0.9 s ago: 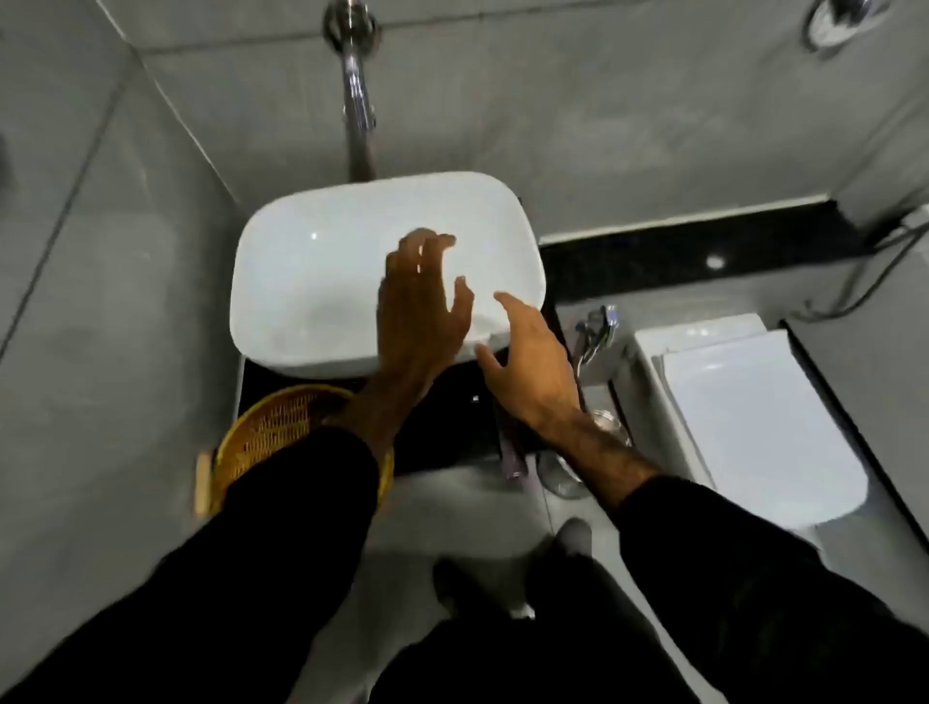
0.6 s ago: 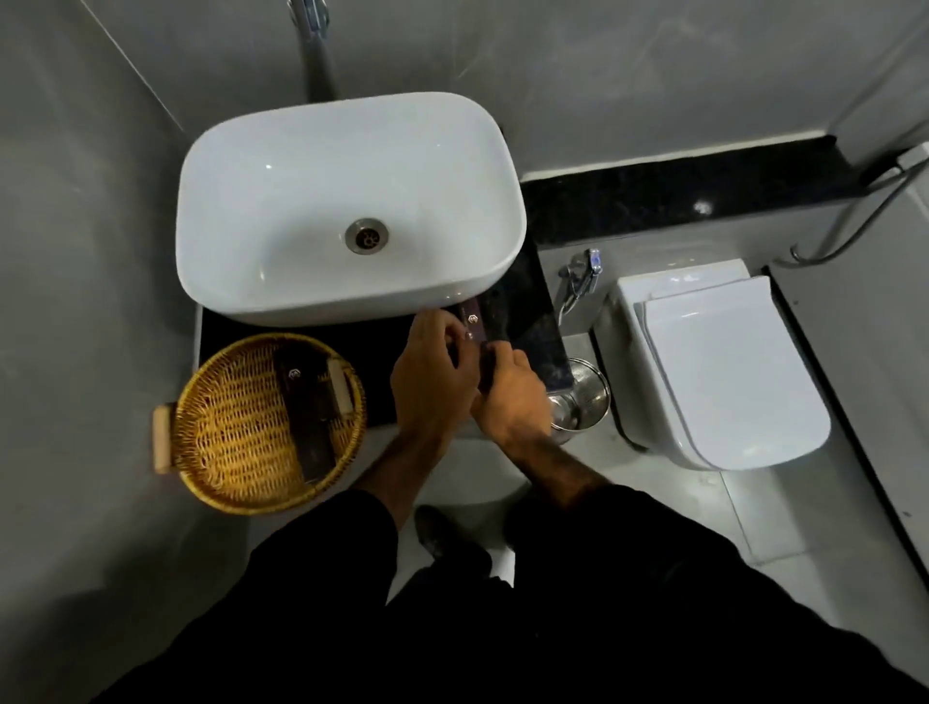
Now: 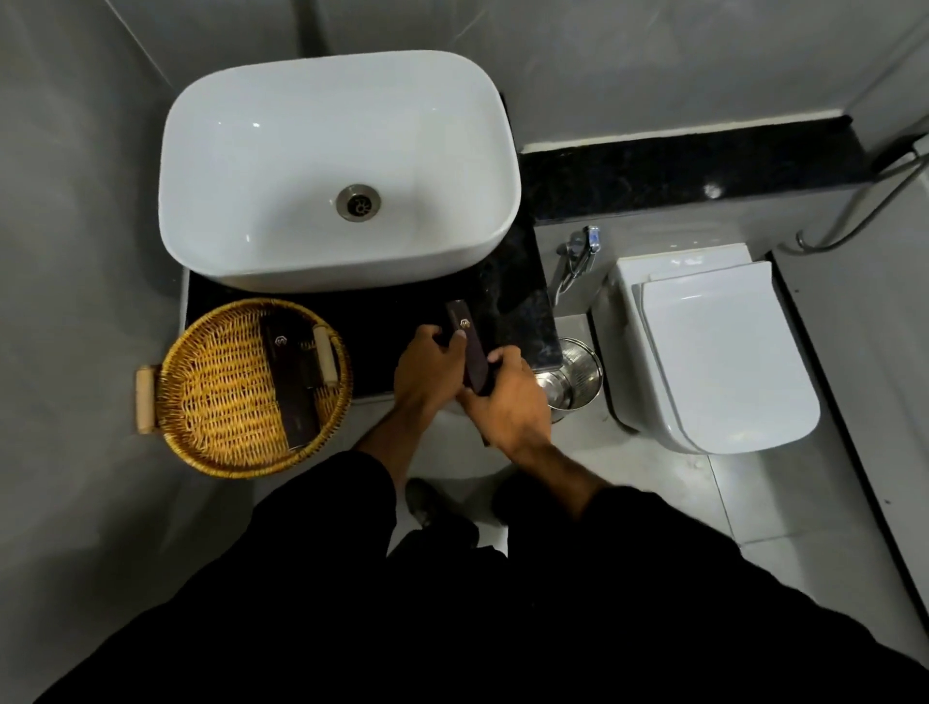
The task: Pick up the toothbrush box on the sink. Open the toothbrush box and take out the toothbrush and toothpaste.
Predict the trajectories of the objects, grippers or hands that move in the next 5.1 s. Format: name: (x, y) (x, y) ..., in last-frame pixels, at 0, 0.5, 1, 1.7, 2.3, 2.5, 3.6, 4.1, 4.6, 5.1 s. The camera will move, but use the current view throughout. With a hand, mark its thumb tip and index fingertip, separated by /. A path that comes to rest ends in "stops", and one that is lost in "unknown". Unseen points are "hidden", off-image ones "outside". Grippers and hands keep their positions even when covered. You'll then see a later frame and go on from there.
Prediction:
dark brown toothbrush box: (473, 356) (529, 467) (493, 472) (462, 488) (482, 462) (501, 452) (581, 411) (622, 409) (641, 445) (653, 420)
white toothbrush: hidden hidden hidden hidden hidden hidden hidden hidden (517, 388) (501, 358)
small red and blue toothpaste tube: hidden hidden hidden hidden hidden hidden hidden (515, 392) (498, 361) (466, 334)
left hand: (459, 331)/(444, 336) (497, 402)/(502, 416) (455, 421)/(462, 415) (422, 421)/(453, 425) (428, 417)/(445, 400) (431, 386)/(464, 387) (504, 363)/(523, 388) (513, 352)/(516, 382) (481, 303)/(489, 347) (442, 278)/(460, 316)
right hand: (457, 392)/(487, 365) (534, 516)/(553, 471) (508, 528)/(522, 477) (475, 529)/(479, 468) (502, 519)/(502, 466) (520, 513)/(520, 454) (572, 452)/(584, 370) (630, 451)/(647, 372) (692, 507)/(683, 480) (661, 492)/(672, 469)

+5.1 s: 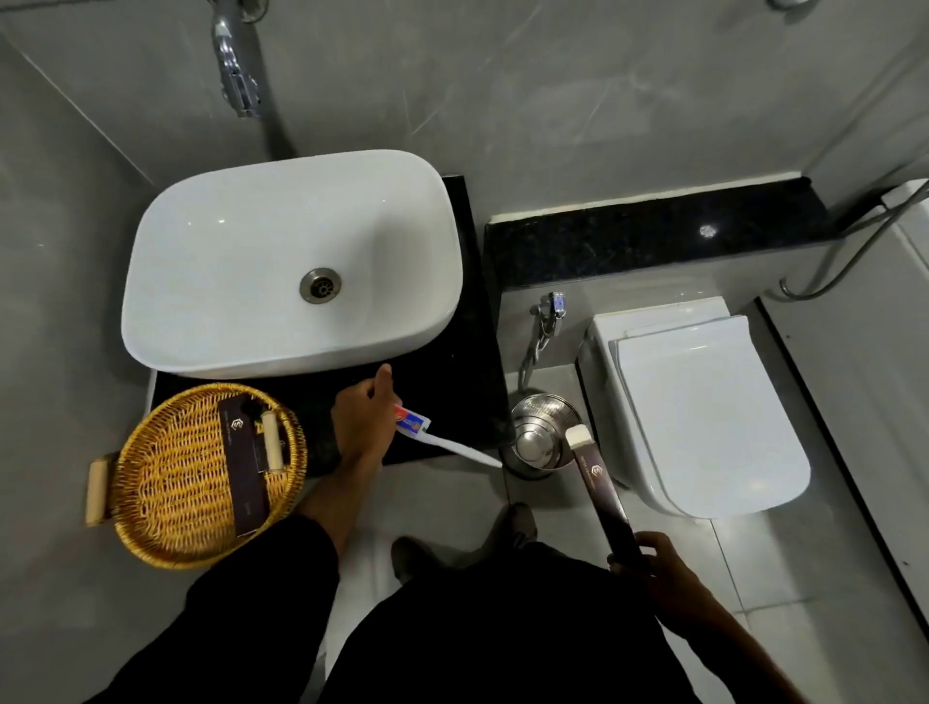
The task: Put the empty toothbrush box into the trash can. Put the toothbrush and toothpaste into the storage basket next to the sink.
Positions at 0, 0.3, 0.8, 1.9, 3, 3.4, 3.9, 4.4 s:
dark brown toothbrush box: (605, 501) (589, 422) hidden hidden hidden hidden hidden hidden
white toothbrush: (443, 443) (467, 471) (501, 512) (253, 485) (199, 502) (199, 485) (193, 490) (193, 493)
small red and blue toothpaste tube: (408, 420) (431, 437) (470, 470) (232, 405) (157, 487) (183, 470) (200, 467) (196, 467)
left hand: (384, 366)/(401, 401) (413, 375)/(423, 424) (463, 406)/(461, 451) (227, 400)/(258, 411) (186, 457)/(194, 456) (181, 446)/(182, 447) (181, 450)/(181, 451) (186, 455)/(184, 451)
right hand: (615, 580)/(628, 553) (580, 482)/(591, 477) (529, 409)/(521, 421) (234, 428)/(217, 463) (170, 502)/(184, 485) (199, 482)/(218, 475) (209, 492)/(244, 481) (208, 490)/(232, 481)

